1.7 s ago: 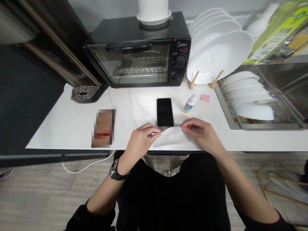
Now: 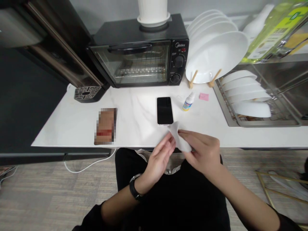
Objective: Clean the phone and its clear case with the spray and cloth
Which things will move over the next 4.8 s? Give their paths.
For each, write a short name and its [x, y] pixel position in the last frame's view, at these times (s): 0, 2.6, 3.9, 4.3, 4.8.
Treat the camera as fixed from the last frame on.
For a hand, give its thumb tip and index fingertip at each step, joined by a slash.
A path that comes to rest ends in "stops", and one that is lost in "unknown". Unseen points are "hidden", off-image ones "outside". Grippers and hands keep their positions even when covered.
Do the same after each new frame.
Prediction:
light grey cleaning cloth: [179, 137] [162, 138] [167, 135] stops
small white spray bottle: [189, 102] [196, 134] [188, 134] [202, 117] [207, 105]
left hand: [170, 142]/[173, 133] [157, 128]/[163, 125] [159, 125]/[168, 124] [158, 126]/[165, 125] [157, 130]/[163, 128]
right hand: [181, 143]/[171, 136] [195, 130]/[189, 118] [182, 136]/[176, 126] [195, 122]/[195, 107] [204, 110]/[228, 91]

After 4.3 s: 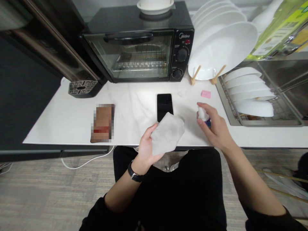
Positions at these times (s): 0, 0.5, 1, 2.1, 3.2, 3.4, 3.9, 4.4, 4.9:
light grey cleaning cloth: [167, 134] [167, 136] [172, 133] [173, 131] [178, 128] stops
small white spray bottle: [204, 116] [210, 103] stops
pink smartphone with black screen: [165, 107] [165, 107] [165, 107] [168, 98] [164, 98] [164, 100] [163, 100] [162, 100] [158, 103]
clear phone case: [165, 107] [165, 107] [165, 107] [168, 99] [165, 101] [165, 102] [164, 103] [163, 102] [159, 104]
left hand: [158, 124]/[166, 124] [156, 129]/[163, 126] [171, 132]/[174, 119] [171, 104]/[161, 83] [167, 109]/[169, 83] [165, 109]/[169, 84] [165, 111]/[169, 85] [168, 112]/[172, 85] [171, 103]/[176, 95]
right hand: [197, 121]/[197, 105] [207, 109]/[233, 88] [180, 129]/[181, 118] [179, 120]/[173, 115] [171, 105]/[167, 100] [171, 105]/[167, 101] [170, 108]/[167, 101] [173, 104]/[169, 99] [168, 101]/[170, 87]

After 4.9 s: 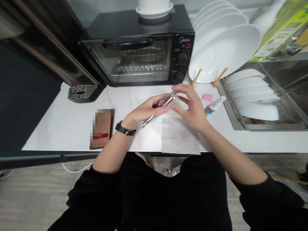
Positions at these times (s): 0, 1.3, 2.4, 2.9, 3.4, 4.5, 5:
light grey cleaning cloth: [180, 135] [180, 135] [180, 135] [180, 135] [180, 135] [167, 139] [167, 142]
pink smartphone with black screen: [158, 109] [154, 104] [161, 100] [160, 101] [154, 106] stops
clear phone case: [160, 109] [166, 104] [177, 136] [177, 136] [172, 155] [169, 127] [171, 129]
left hand: [172, 109]/[177, 99] [159, 88]/[172, 97] [167, 104]/[159, 88] [168, 105]/[161, 91] [175, 142]/[177, 135] [166, 130]/[166, 114] [161, 121]/[172, 114]
right hand: [169, 107]/[171, 91] [173, 102]/[177, 101] [194, 146]/[189, 148] [195, 145]/[191, 145] [193, 152]/[189, 153] [172, 147]/[169, 139] [163, 174]/[164, 136]

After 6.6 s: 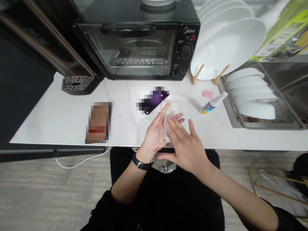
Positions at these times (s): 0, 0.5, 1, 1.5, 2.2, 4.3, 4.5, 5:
light grey cleaning cloth: [169, 127] [170, 122] [170, 119] [168, 117] [171, 118] hidden [164, 125] [171, 116]
left hand: [163, 112]/[168, 105] [164, 112]/[170, 103] [163, 111]/[169, 102] [163, 112]/[168, 105] [166, 112]/[174, 103] [162, 111]/[167, 104] [161, 110]/[166, 102] [160, 110]/[167, 102]
right hand: [153, 153]/[164, 120] [156, 142]/[169, 113] [154, 140]/[170, 112] [152, 140]/[166, 111] [157, 135]/[169, 109] [146, 142]/[164, 111] [147, 168]/[161, 127] [148, 144]/[170, 115]

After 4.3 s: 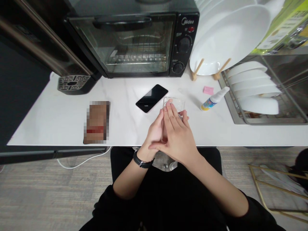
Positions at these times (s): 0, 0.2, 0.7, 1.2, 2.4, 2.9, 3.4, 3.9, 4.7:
light grey cleaning cloth: hidden [164, 123] [171, 114] hidden hidden [171, 114] [177, 118] [171, 124] hidden
clear phone case: [173, 114] [170, 116] [170, 115] [168, 115] stops
right hand: [145, 141]/[163, 109] [148, 167]/[161, 125] [147, 143]/[170, 112] [142, 154]/[159, 116] [144, 150]/[160, 118] [149, 138]/[170, 114] [144, 141]/[160, 111] [152, 153]/[169, 125] [145, 152]/[159, 117]

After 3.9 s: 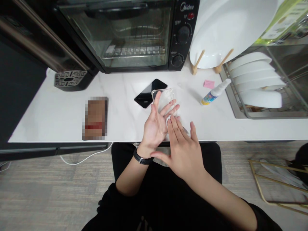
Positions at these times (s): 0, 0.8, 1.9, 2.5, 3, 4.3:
light grey cleaning cloth: [170, 119] hidden hidden [170, 109] hidden hidden
right hand: [151, 148]/[168, 120] [144, 147]/[158, 112] [143, 143]/[159, 107] [149, 139]/[169, 110] [142, 142]/[157, 108] [142, 130]/[161, 98]

